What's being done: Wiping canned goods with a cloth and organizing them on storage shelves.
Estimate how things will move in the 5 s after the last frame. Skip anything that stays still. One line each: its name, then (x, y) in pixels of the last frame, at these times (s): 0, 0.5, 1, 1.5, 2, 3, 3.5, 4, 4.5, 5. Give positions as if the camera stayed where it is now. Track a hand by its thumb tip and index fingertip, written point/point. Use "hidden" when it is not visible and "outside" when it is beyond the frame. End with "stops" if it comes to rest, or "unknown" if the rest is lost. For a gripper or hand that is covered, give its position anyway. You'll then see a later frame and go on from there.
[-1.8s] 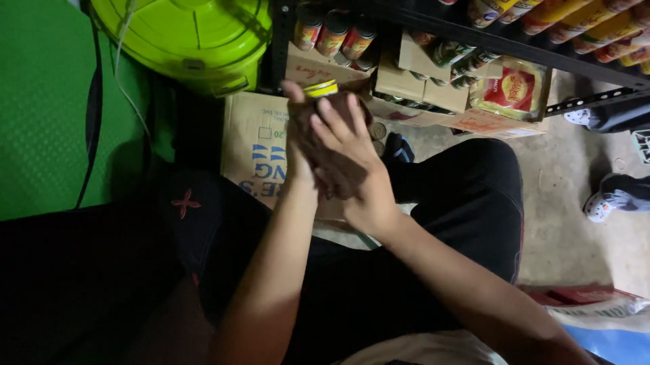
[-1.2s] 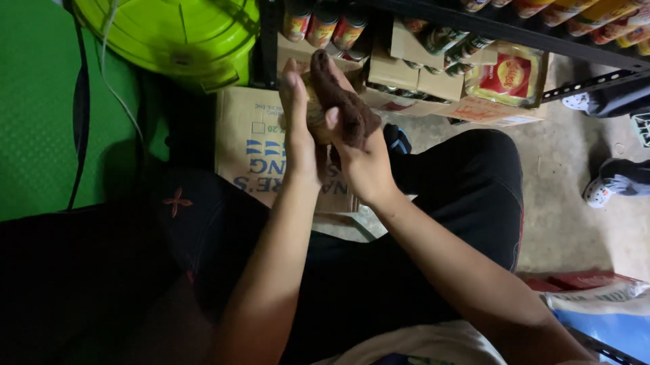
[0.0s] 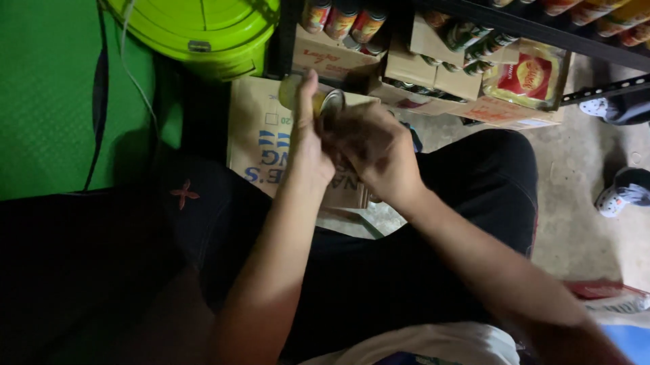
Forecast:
brown cloth: (357, 137) (362, 125) (365, 154) (382, 127) (382, 121) (370, 110) (415, 133) (408, 140) (410, 143) (402, 141)
yellow and white can: (313, 98) (316, 112) (321, 106) (343, 103) (348, 106) (344, 113) (341, 96) (359, 110) (366, 108) (379, 120)
left hand: (312, 73)/(351, 79) (322, 92)/(348, 99) (318, 87)/(340, 92) (363, 114)/(353, 78) (347, 126)/(350, 78) (337, 123)/(348, 87) (352, 108)/(338, 74) (370, 124)/(360, 104) (375, 128)/(359, 93) (370, 124)/(366, 104)
right hand: (345, 149)/(342, 121) (364, 152)/(353, 111) (346, 148)/(347, 138) (376, 141)/(368, 108) (387, 142)/(373, 107) (372, 116)/(362, 97) (409, 114)/(401, 110) (393, 127)/(395, 127) (392, 122)/(395, 123) (389, 123)/(385, 118)

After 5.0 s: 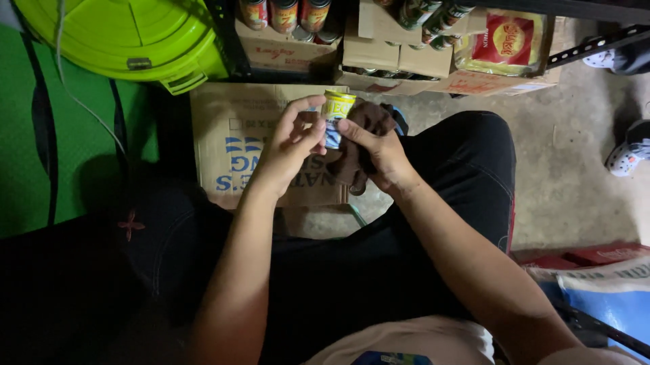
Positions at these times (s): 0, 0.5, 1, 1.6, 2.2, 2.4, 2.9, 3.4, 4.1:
brown cloth: (361, 140) (363, 136) (374, 137) (498, 66) hidden hidden hidden hidden hidden
yellow and white can: (336, 120) (335, 110) (325, 112) outside hidden hidden hidden hidden hidden
left hand: (326, 126)/(324, 103) (331, 141)/(311, 102) (327, 144)/(310, 107) (434, 59)/outside unknown
right hand: (343, 124)/(342, 118) (354, 119)/(352, 114) (347, 129)/(346, 125) (463, 41)/(463, 37) unknown

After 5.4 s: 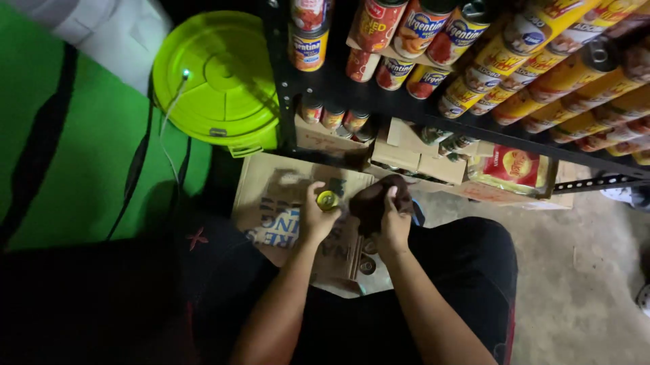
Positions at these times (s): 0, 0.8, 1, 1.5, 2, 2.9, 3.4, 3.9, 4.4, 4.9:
brown cloth: (378, 201) (319, 238) (322, 217) (293, 218) (280, 236) (309, 217) (333, 217) (318, 209) (306, 225) (334, 206)
yellow and white can: (327, 201) (311, 195) hidden hidden hidden (301, 171) (313, 195) (311, 195) stops
left hand: (334, 208)/(325, 186) (303, 192)/(315, 194) (298, 201)/(315, 196) (285, 190)/(304, 171) (287, 184)/(316, 174) (268, 175)/(313, 162) (294, 183)/(323, 168) (305, 187)/(326, 172) (315, 194)/(333, 177) (280, 181)/(330, 165)
right hand: (393, 188)/(392, 182) (313, 246)/(311, 222) (314, 220)/(318, 191) (288, 224)/(277, 193) (285, 256)/(264, 218) (304, 234)/(305, 189) (310, 215)/(309, 180) (309, 217)/(305, 179) (310, 232)/(296, 196) (319, 212)/(325, 183)

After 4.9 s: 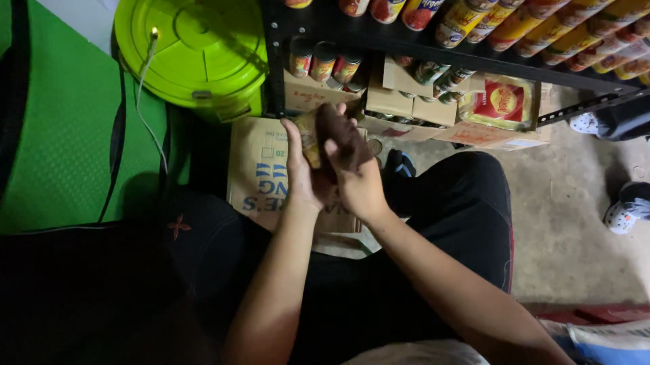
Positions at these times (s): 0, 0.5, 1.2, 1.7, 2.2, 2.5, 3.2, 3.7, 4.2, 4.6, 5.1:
brown cloth: (341, 140) (347, 172) (357, 168) (354, 164) (354, 163) (372, 153) (372, 152) (382, 157) (382, 141) (370, 140) (378, 155)
yellow and white can: (310, 140) (299, 134) (320, 137) (322, 136) (324, 136) (327, 136) (342, 135) (352, 148) (346, 149) (347, 157) (342, 145)
left hand: (282, 125)/(330, 106) (268, 120)/(298, 120) (317, 130)/(333, 127) (317, 132)/(337, 125) (320, 134)/(344, 127) (323, 130)/(340, 126) (347, 150)/(342, 115) (355, 165)/(352, 123) (349, 164)/(348, 130) (345, 165)/(345, 136) (331, 162)/(348, 122)
right hand: (327, 147)/(329, 118) (344, 167)/(339, 151) (354, 176)/(351, 149) (341, 164)/(347, 159) (344, 160)/(349, 150) (356, 149)/(362, 135) (356, 157)/(357, 135) (387, 168)/(366, 142) (377, 142)/(378, 127) (381, 156)/(376, 135) (359, 154)/(364, 159)

